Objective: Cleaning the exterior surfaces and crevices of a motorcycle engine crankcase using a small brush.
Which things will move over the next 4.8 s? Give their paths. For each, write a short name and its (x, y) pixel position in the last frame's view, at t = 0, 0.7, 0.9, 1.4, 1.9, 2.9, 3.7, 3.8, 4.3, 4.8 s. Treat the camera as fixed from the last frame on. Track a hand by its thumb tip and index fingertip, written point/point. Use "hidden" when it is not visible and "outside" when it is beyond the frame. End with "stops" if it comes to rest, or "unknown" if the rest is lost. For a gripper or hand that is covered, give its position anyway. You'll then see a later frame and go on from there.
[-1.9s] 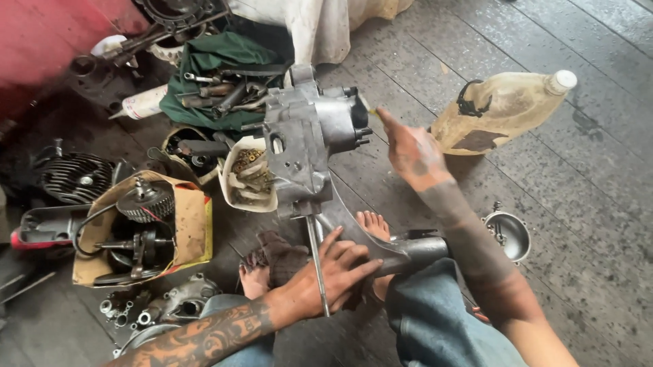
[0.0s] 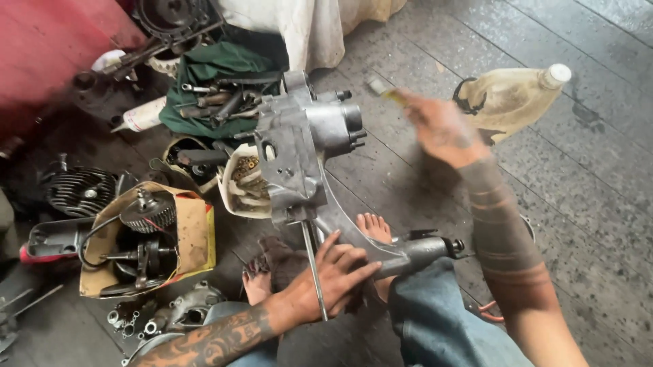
small yellow-handled brush: (392, 94) (394, 110) (390, 123) (379, 112) (389, 116) (379, 132) (375, 137) (376, 140) (377, 151) (372, 133)
right hand: (411, 114)/(395, 92) (406, 121)/(398, 118) (396, 117)/(393, 124) (387, 108)/(384, 116) (393, 120)/(390, 128) (386, 134)/(385, 145) (382, 139)/(381, 152) (382, 141)/(383, 154) (383, 150)/(383, 162) (379, 134)/(379, 147)

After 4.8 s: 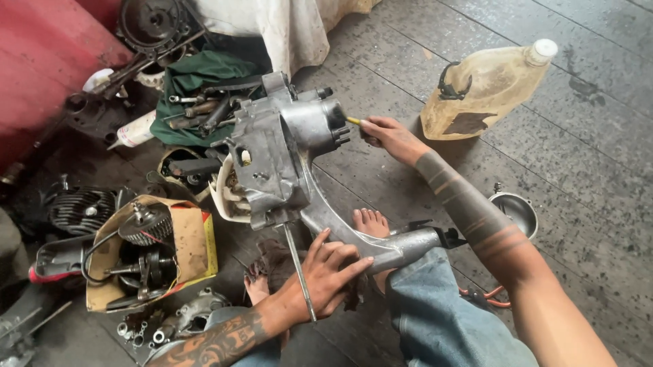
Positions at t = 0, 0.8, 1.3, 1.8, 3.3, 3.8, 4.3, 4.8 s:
small yellow-handled brush: (358, 122) (368, 116) (368, 114) (368, 122) (351, 127) (372, 120) stops
right hand: (365, 123)/(367, 136) (376, 119)/(377, 123) (376, 116)/(379, 122) (374, 123)/(377, 134) (356, 124)/(359, 138) (379, 121)/(380, 130) (378, 121)/(382, 129) (375, 124)/(373, 134)

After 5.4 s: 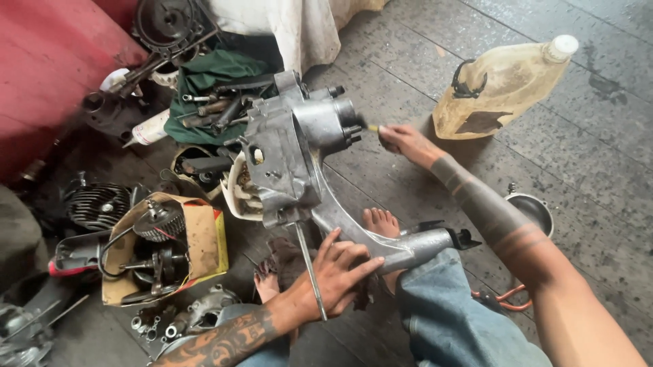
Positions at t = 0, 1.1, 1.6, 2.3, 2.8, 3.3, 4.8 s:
small yellow-handled brush: (377, 129) (374, 123) (375, 133) (377, 129) (374, 122) (371, 117) (394, 94)
right hand: (381, 129)/(384, 144) (379, 120)/(383, 138) (381, 132)/(385, 146) (382, 127)/(386, 142) (380, 124)/(383, 138) (376, 117)/(380, 133) (396, 98)/(396, 114)

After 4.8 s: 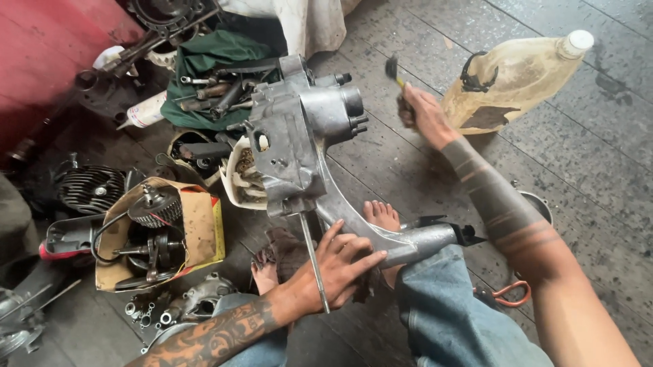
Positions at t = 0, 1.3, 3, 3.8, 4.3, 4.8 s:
small yellow-handled brush: (402, 85) (375, 100) (318, 124) (329, 150) (326, 146) (325, 156)
right hand: (404, 89)/(403, 105) (370, 107)/(373, 106) (344, 157)/(326, 118) (351, 192)/(344, 147) (348, 181)/(342, 143) (349, 194)/(341, 147)

